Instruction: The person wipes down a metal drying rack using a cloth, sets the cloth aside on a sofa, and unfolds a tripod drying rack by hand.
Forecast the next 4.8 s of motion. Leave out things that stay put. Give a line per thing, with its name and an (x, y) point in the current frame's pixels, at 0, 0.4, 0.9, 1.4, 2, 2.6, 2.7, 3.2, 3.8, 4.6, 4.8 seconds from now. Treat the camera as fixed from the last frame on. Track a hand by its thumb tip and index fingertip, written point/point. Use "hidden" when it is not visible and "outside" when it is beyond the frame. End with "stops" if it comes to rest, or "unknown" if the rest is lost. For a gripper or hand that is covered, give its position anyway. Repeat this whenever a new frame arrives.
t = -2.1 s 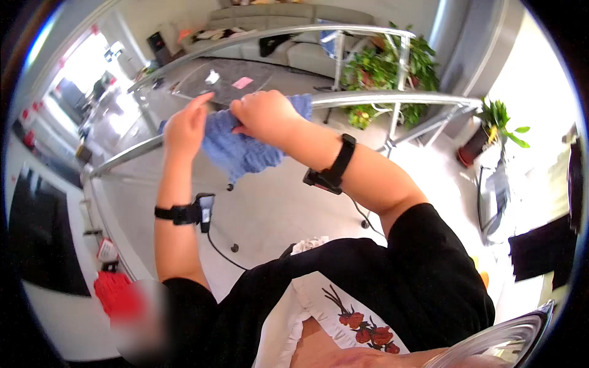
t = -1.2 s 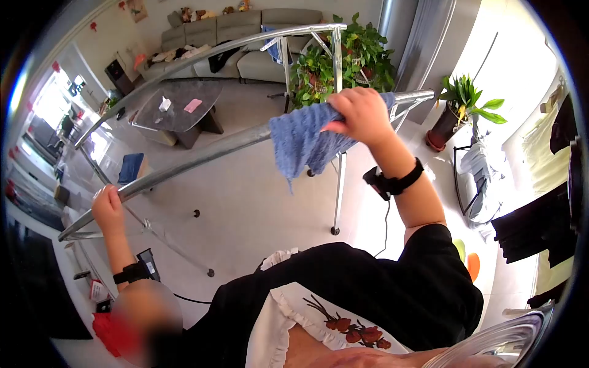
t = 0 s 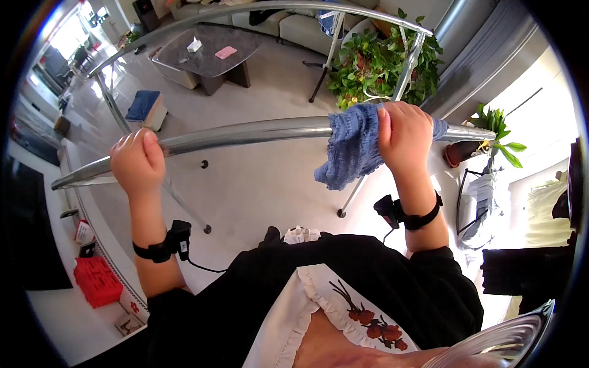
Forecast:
blue cloth: (359, 143) (288, 149) (226, 161) (318, 144) (444, 136) (485, 124) (479, 140) (474, 126) (482, 135) (451, 133) (433, 136)
left hand: (150, 133)/(151, 144) (158, 133)/(158, 142) (165, 135)/(159, 146) (157, 139)/(155, 140) (142, 141)/(146, 142) (131, 137)/(136, 139) (131, 138)/(136, 141) (130, 139)/(135, 142) (126, 139)/(131, 141) stops
right hand: (377, 111)/(383, 114) (288, 127)/(301, 102) (225, 148)/(221, 123) (341, 138)/(341, 114) (470, 125)/(469, 110) (492, 131)/(493, 118) (488, 151)/(487, 128) (483, 116)/(479, 122) (494, 128)/(486, 116) (467, 129)/(464, 121) (450, 130)/(446, 124)

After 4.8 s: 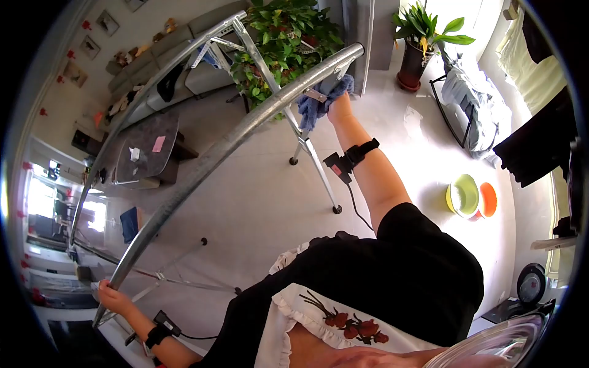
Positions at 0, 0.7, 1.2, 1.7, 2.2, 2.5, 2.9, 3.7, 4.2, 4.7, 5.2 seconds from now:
blue cloth: (322, 101) (285, 90) (187, 177) (127, 256) (106, 291) (106, 293) (97, 311) (95, 319) (84, 315) (99, 312) (111, 288)
left hand: (101, 284)/(105, 280) (102, 283)/(108, 280) (129, 335)/(125, 330) (236, 361)/(239, 361) (181, 353)/(183, 353) (167, 346)/(170, 346) (162, 337)/(163, 337) (152, 334)/(153, 333) (153, 336)/(155, 336) (151, 334)/(152, 333) (157, 340)/(159, 341)
right hand: (334, 80)/(327, 77) (248, 122)/(257, 92) (206, 183)/(170, 175) (139, 266)/(118, 248) (117, 297)/(99, 289) (119, 301)/(102, 289) (107, 326)/(94, 302) (95, 320)/(95, 317) (77, 321)/(77, 311) (101, 319)/(93, 310) (108, 296)/(103, 283)

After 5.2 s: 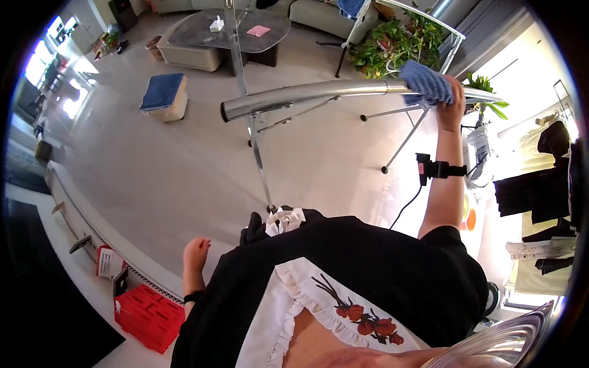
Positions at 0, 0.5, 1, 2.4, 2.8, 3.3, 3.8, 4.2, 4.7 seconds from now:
blue cloth: (425, 85) (419, 80) (303, 106) (311, 111) (293, 134) (291, 128) (273, 136) (259, 138) (266, 138)
left hand: (206, 241)/(207, 243) (207, 241)/(208, 243) (289, 90)/(288, 62) (295, 93)/(284, 85) (302, 94)/(286, 92) (144, 212)/(142, 197) (196, 298)/(200, 300) (210, 330)/(214, 332) (164, 236)/(164, 234)
right hand: (438, 88)/(443, 75) (418, 101)/(431, 73) (331, 101)/(317, 75) (301, 117)/(299, 87) (281, 129)/(279, 115) (265, 134)/(263, 108) (274, 118)/(268, 114) (251, 131)/(255, 129) (259, 133)/(266, 134)

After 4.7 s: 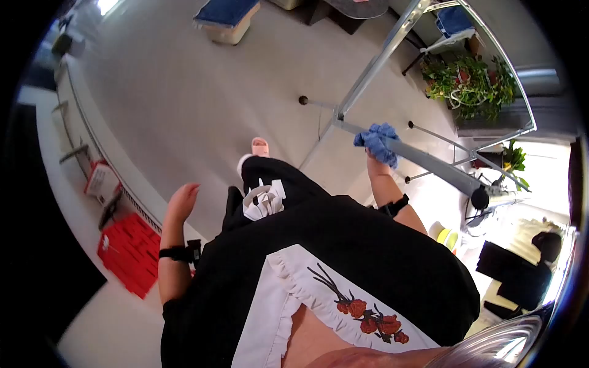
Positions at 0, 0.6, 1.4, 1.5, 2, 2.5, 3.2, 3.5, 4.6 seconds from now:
blue cloth: (378, 144) (365, 142) (423, 4) outside (386, 61) (416, 13) (346, 115) (343, 121) (375, 56)
left hand: (196, 189)/(195, 184) (188, 90)/(186, 92) (214, 10)/(213, 13) (207, 24)/(204, 27) (184, 24)/(184, 28) (192, 28)/(192, 32) (190, 16)/(188, 20) (202, 15)/(200, 18) (176, 28)/(172, 33)
right hand: (374, 134)/(380, 138) (353, 138)/(360, 136) (410, 2)/(426, 0) outside (388, 58)/(391, 55) (416, 9)/(433, 11) (342, 102)/(347, 112) (341, 114)/(342, 121) (372, 41)/(388, 55)

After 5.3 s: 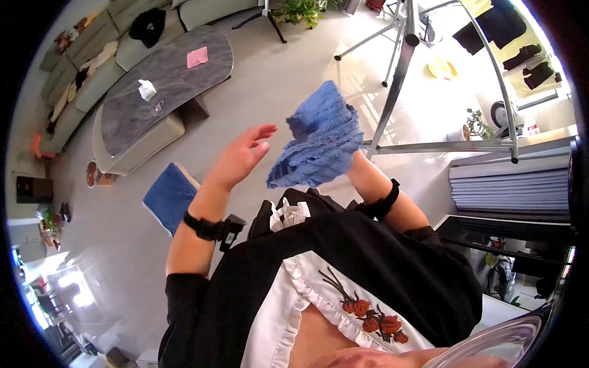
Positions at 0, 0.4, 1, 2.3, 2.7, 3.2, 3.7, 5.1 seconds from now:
blue cloth: (318, 140) (306, 111) (449, 14) (414, 11) (420, 16) (417, 0) outside outside
left hand: (269, 144)/(273, 128) (295, 110)/(299, 102) (421, 32)/(428, 21) (414, 9)/(430, 4) (422, 21)/(435, 19) (416, 2)/outside outside outside
right hand: (305, 145)/(301, 124) (291, 118)/(292, 112) (344, 148)/(337, 148) (400, 82)/(410, 90) (405, 86)/(410, 95) (387, 99)/(410, 118) (346, 114)/(349, 125) outside

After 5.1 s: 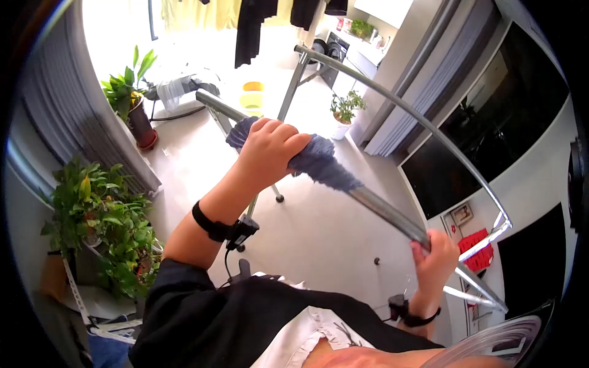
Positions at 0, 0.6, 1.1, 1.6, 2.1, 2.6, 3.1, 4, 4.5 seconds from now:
blue cloth: (304, 155) (308, 172) (327, 172) (272, 137) (230, 100) (232, 106) (250, 132) (255, 144) (261, 166)
left hand: (302, 158)/(307, 140) (307, 177)/(332, 139) (338, 192)/(344, 178) (278, 149)/(283, 125) (224, 83)/(226, 82) (243, 92)/(250, 91) (243, 120)/(251, 113) (260, 146)/(254, 132) (261, 166)/(259, 153)
right hand: (410, 241)/(431, 235) (408, 241)/(429, 232) (383, 199)/(393, 196) (388, 198)/(395, 199) (392, 201)/(398, 202) (393, 202)/(398, 201) (392, 205)/(396, 201) (396, 204)/(402, 202) (389, 197)/(396, 200)

